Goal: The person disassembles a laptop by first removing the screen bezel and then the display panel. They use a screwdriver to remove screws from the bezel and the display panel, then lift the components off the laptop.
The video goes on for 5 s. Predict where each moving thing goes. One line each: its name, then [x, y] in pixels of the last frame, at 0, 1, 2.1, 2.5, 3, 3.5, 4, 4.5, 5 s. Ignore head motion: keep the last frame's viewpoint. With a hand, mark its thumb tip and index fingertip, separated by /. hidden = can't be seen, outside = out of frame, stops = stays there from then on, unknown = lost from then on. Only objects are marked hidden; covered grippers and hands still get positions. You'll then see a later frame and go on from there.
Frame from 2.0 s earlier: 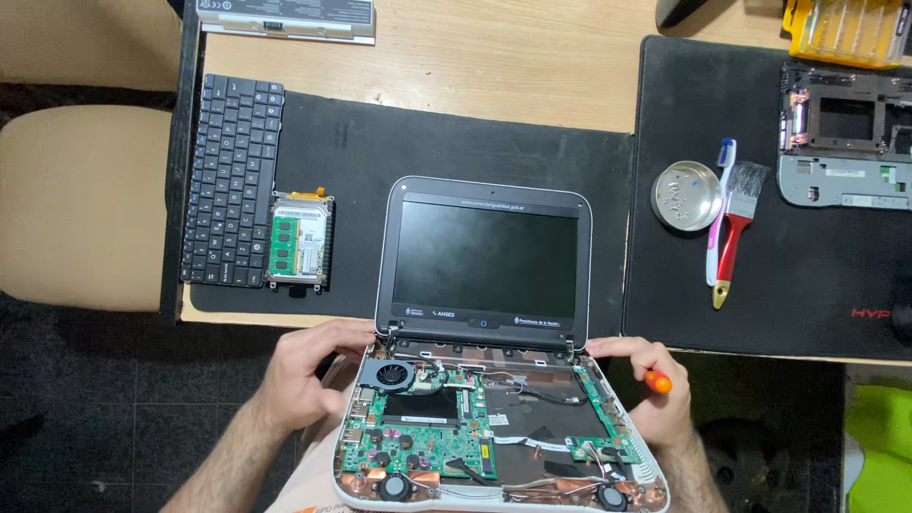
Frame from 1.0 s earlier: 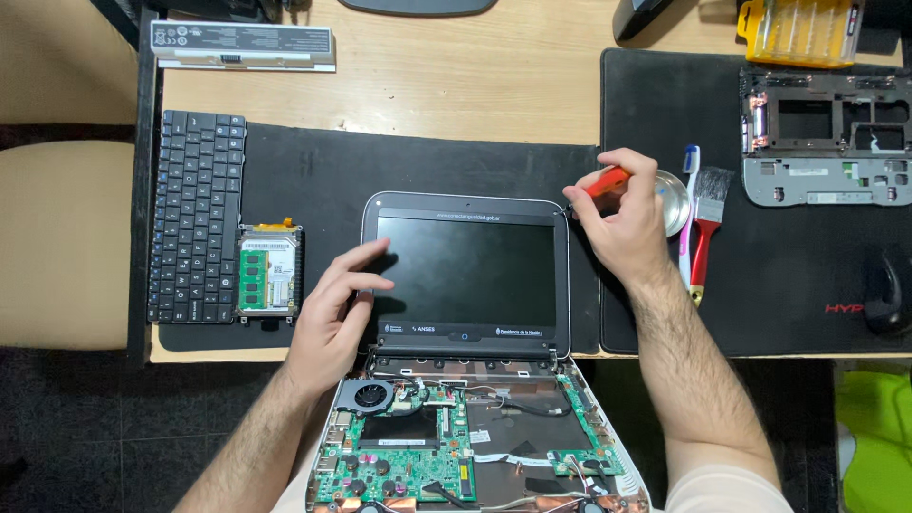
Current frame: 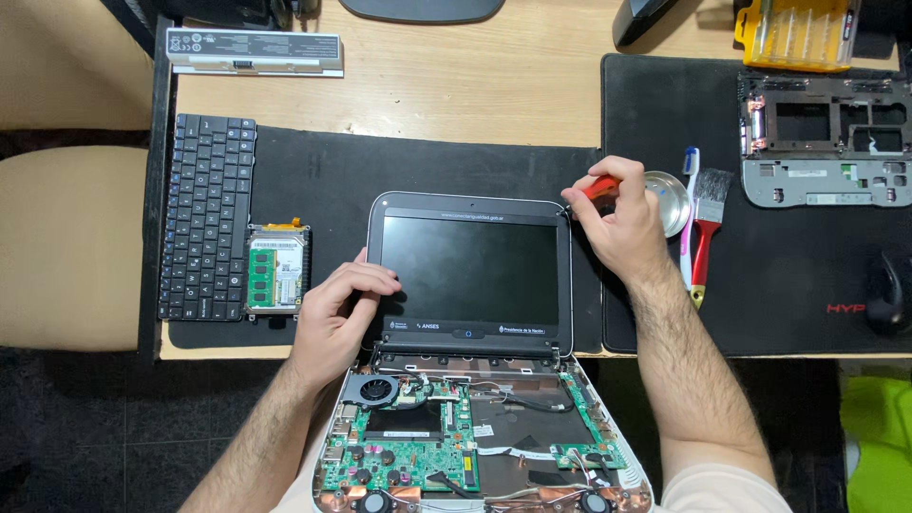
orange-handled screwdriver: [597, 190] [593, 183] [591, 185] [592, 185] [590, 188] [588, 184] [597, 186] [587, 186] [708, 174]
right hand: [573, 187]/[598, 172] [616, 163]/[597, 153] [623, 159]/[592, 147] [626, 158]/[596, 153] [610, 164]/[598, 158] [619, 161]/[584, 157] [648, 150]/[602, 151] [584, 176]/[580, 162] [736, 152]/[720, 156]

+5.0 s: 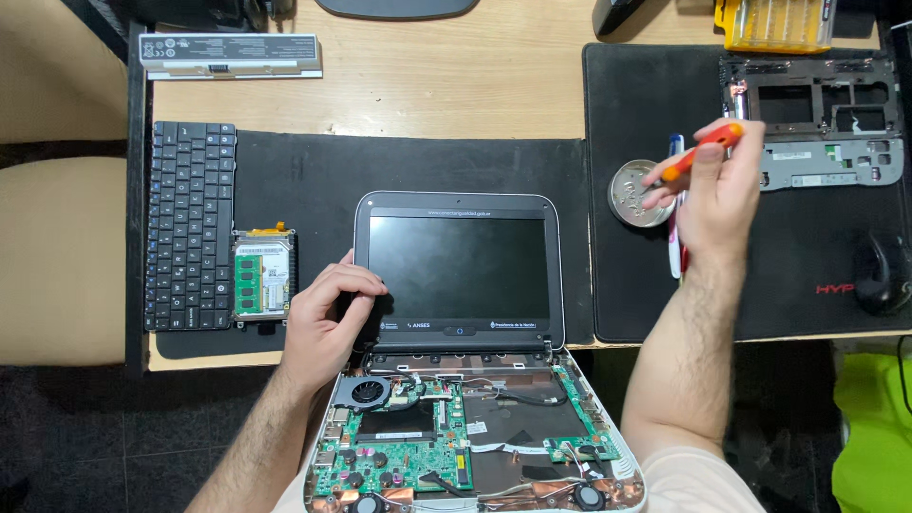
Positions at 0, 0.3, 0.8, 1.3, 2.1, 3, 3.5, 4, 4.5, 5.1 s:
orange-handled screwdriver: [691, 160] [700, 149] [674, 160] [364, 308] [364, 330] [355, 332] [349, 333] [360, 337] [357, 343] [359, 336]
left hand: [370, 289]/[379, 298] [370, 289]/[380, 298] [334, 295]/[355, 285] [346, 325]/[348, 302] [357, 325]/[357, 308] [357, 325]/[357, 306] [357, 326]/[355, 315] [310, 314]/[322, 362] [355, 328]/[345, 327] [352, 328]/[347, 330]
right hand: [717, 137]/[703, 141] [677, 157]/[680, 158] [641, 165]/[648, 170] [358, 327]/[349, 301] [358, 357]/[353, 329] [351, 348]/[340, 355] [348, 334]/[321, 337] [350, 354]/[341, 339] [349, 363]/[340, 347] [352, 363]/[336, 335]

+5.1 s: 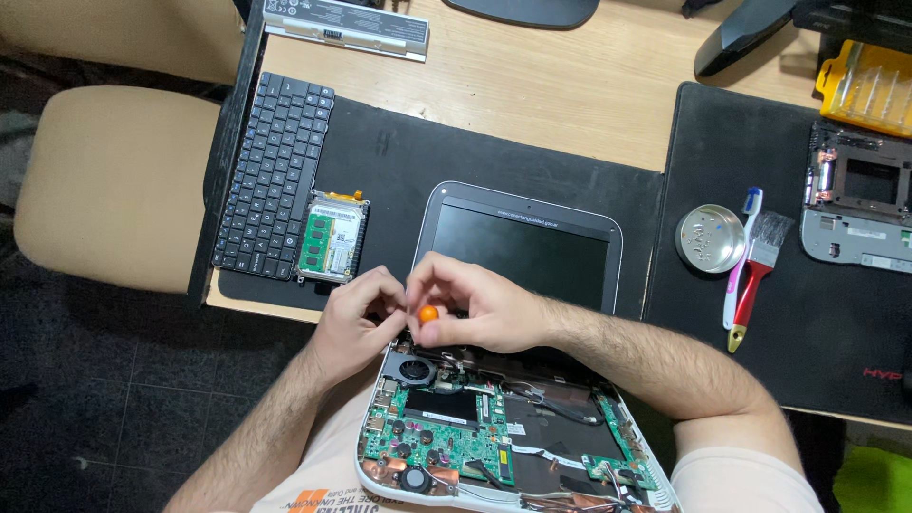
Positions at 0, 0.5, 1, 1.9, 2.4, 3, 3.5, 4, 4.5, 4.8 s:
orange-handled screwdriver: [426, 315] [417, 318] [421, 311] [429, 290] [497, 278] [791, 253] [778, 245] [507, 185] [456, 153] [452, 155]
right hand: [417, 339]/[402, 309] [412, 321]/[400, 325] [422, 302]/[395, 305] [434, 271]/[411, 282] [482, 311]/[475, 273] [754, 238]/[764, 245] [742, 227]/[751, 238] [479, 220]/[506, 138] [436, 174]/[448, 119] [435, 174]/[441, 125]

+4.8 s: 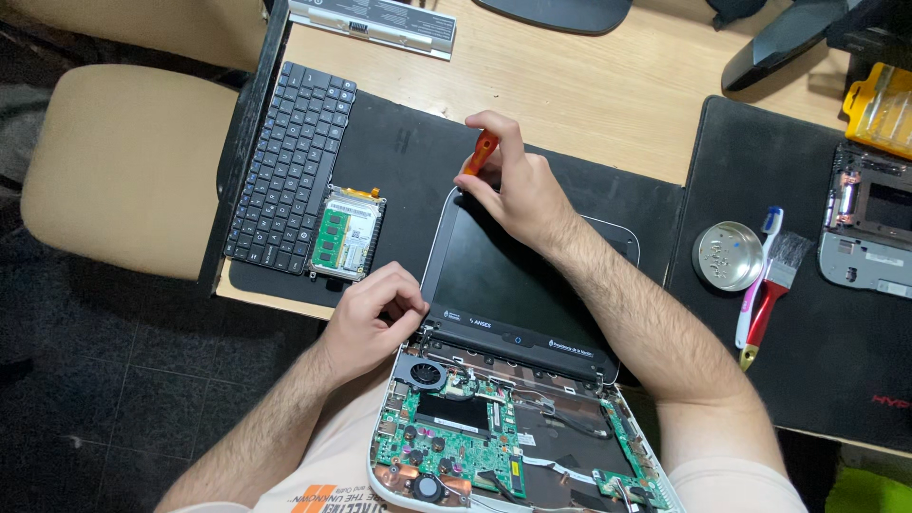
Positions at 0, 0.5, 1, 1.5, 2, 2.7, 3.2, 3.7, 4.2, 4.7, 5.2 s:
orange-handled screwdriver: [479, 157] [476, 160] [471, 166] [475, 165] [474, 165] [477, 162] [477, 168] [477, 165] [478, 164] [478, 164] [499, 150]
right hand: [460, 175]/[470, 125] [459, 174]/[465, 138] [477, 158]/[452, 136] [464, 164]/[470, 145] [489, 140]/[461, 144] [496, 137]/[465, 136] [491, 142]/[474, 138] [484, 146]/[473, 140] [496, 138]/[469, 125] [474, 158]/[468, 145] [530, 119]/[497, 123]

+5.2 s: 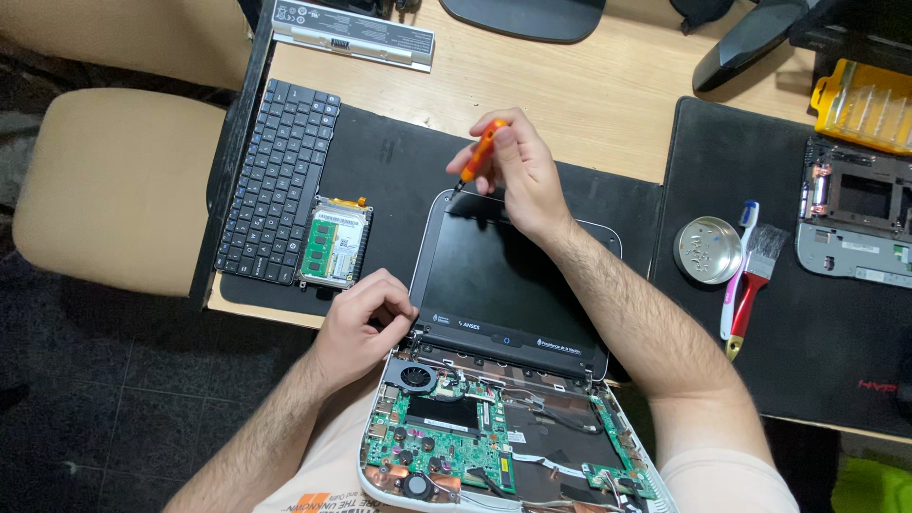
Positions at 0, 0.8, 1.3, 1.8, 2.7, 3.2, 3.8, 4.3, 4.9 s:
orange-handled screwdriver: [477, 155] [790, 259] [772, 286] [648, 359] [626, 363] [613, 362] [619, 367] [629, 385] [629, 373]
right hand: [504, 125]/[475, 130] [753, 244]/[757, 250] [730, 273]/[736, 274] [610, 363]/[678, 336] [598, 360]/[639, 343] [614, 374]/[617, 360] [637, 381]/[630, 374] [626, 418]/[637, 384] [654, 378]/[612, 366]

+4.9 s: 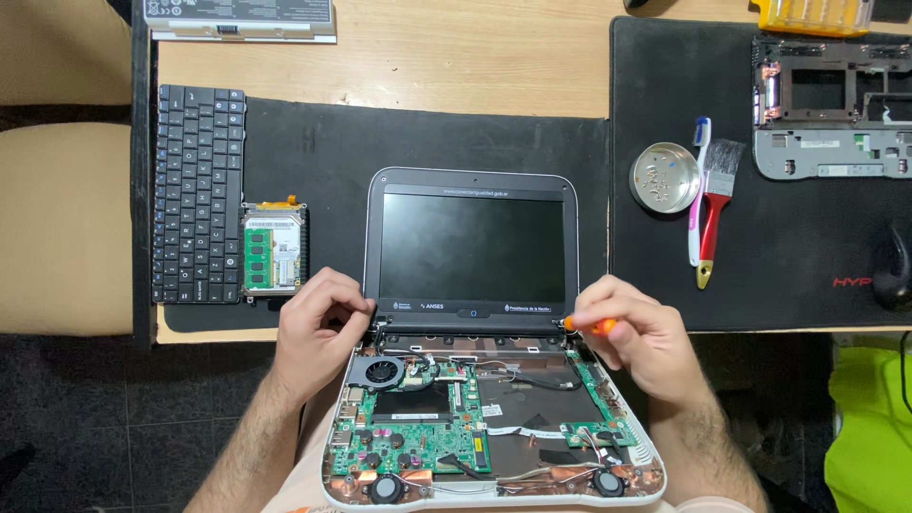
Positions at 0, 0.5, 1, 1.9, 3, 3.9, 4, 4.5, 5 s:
orange-handled screwdriver: [591, 326] [592, 325] [589, 330] [593, 321] [611, 298] [603, 303] [602, 304] [593, 314] [595, 307]
right hand: [615, 328]/[575, 322] [616, 333]/[584, 295] [599, 341]/[588, 319] [626, 316]/[584, 298] [648, 292]/[599, 265] [633, 302]/[590, 280] [632, 302]/[586, 282] [619, 321]/[582, 308] [617, 314]/[586, 275]

